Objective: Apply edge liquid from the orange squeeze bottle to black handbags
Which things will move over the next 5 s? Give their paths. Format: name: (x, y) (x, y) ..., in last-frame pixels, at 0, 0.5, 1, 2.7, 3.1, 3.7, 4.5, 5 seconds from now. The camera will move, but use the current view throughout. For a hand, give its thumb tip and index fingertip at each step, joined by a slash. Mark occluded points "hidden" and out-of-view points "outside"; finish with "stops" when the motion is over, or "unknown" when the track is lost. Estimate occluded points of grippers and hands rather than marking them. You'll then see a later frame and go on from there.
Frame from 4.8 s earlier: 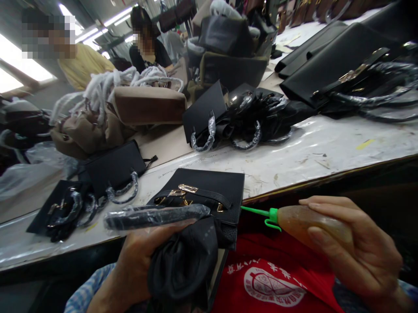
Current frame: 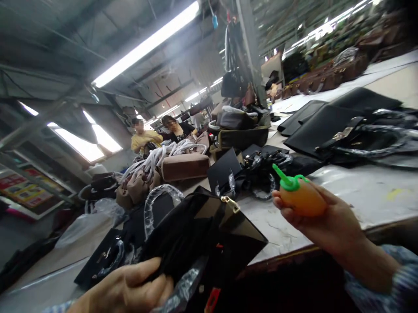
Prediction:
orange squeeze bottle with green nozzle: (300, 197) (268, 221) (228, 224) (187, 235) (223, 230) (276, 242) (269, 251) (266, 243)
black handbag with beige side panels: (199, 243) (203, 249) (202, 270) outside (199, 310) outside outside outside
left hand: (159, 286)/(164, 297) (167, 278)/(177, 279) unknown
right hand: (299, 187)/(284, 185) (260, 198)/(255, 207) (221, 201)/(214, 212) (189, 213)/(187, 220) (220, 211)/(218, 213) (269, 231)/(267, 228) (264, 243)/(260, 241) (263, 239)/(261, 235)

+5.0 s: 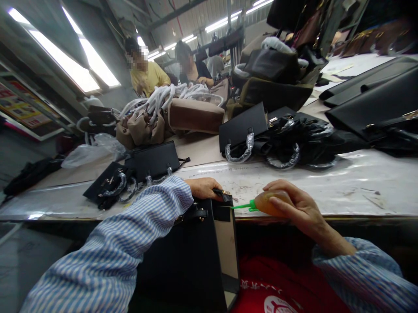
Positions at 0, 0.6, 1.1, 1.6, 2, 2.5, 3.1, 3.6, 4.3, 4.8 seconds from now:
orange squeeze bottle with green nozzle: (271, 203) (272, 215) (276, 227) (276, 243) (277, 245) (282, 251) (280, 255) (284, 260) (308, 245) (322, 233)
black handbag with beige side panels: (189, 255) (190, 254) (192, 252) (192, 252) (193, 252) (193, 249) (194, 247) (195, 246) (198, 234) (218, 195)
left hand: (226, 204)/(219, 204) (226, 203)/(221, 203) (226, 203)/(221, 204) (226, 202)/(222, 204) (226, 202)/(221, 203) (226, 202)/(221, 203) (227, 202)/(221, 203) (226, 202)/(221, 203) (202, 189)/(196, 194) (197, 145)/(199, 147)
right hand: (270, 199)/(267, 196) (271, 212)/(267, 208) (274, 225)/(270, 219) (273, 238)/(267, 233) (275, 240)/(268, 231) (280, 251)/(273, 244) (278, 254)/(272, 246) (281, 258)/(274, 246) (311, 230)/(295, 226) unknown

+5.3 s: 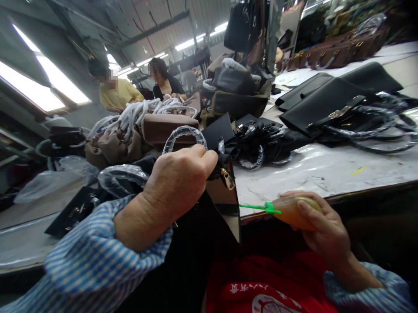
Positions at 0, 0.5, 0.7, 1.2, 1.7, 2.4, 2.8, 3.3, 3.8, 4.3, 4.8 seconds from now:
orange squeeze bottle with green nozzle: (294, 211) (279, 209) (274, 210) (278, 216) (278, 217) (278, 198) (282, 198) (277, 204) (278, 204) (279, 197) (278, 210)
black handbag with beige side panels: (199, 217) (205, 222) (204, 223) (206, 228) (205, 229) (210, 193) (208, 194) (208, 195) (209, 196) stops
left hand: (199, 167)/(205, 170) (210, 164)/(215, 166) (208, 168)/(212, 168) (208, 169)/(211, 170) (209, 169)/(211, 172) (206, 171)/(206, 175) (211, 184)/(216, 172) (212, 176)/(218, 172) (213, 178)/(218, 174) (215, 177)/(220, 174) (216, 178)/(222, 172)
right hand: (296, 201)/(288, 198) (279, 203)/(276, 200) (275, 205)/(272, 201) (274, 209)/(271, 205) (272, 210)/(270, 207) (277, 193)/(275, 189) (282, 193)/(280, 190) (277, 198)/(275, 195) (276, 198)/(275, 194) (279, 193)/(278, 190) (276, 204)/(273, 199)

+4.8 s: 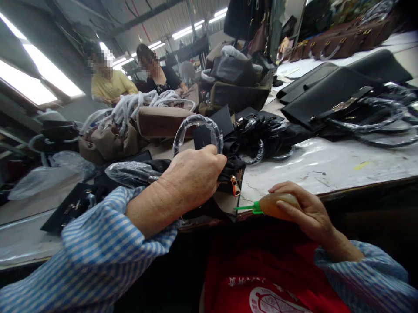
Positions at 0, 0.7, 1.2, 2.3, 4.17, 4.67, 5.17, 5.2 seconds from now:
orange squeeze bottle with green nozzle: (277, 206) (277, 208) (278, 213) (279, 224) (280, 239) (280, 248) (284, 249) (283, 250)
black handbag with beige side panels: (206, 196) (204, 193) (203, 201) (197, 219) hidden hidden (185, 231) (185, 232)
left hand: (213, 174)/(220, 168) (205, 185)/(216, 171) (204, 201)/(218, 177) (189, 230)/(207, 198) unknown
right hand: (275, 200)/(272, 195) (276, 206)/(274, 201) (277, 208)/(273, 204) (276, 224)/(275, 213) (277, 233)/(272, 221) (279, 245)/(272, 232) (284, 256)/(279, 238) (285, 258)/(279, 239)

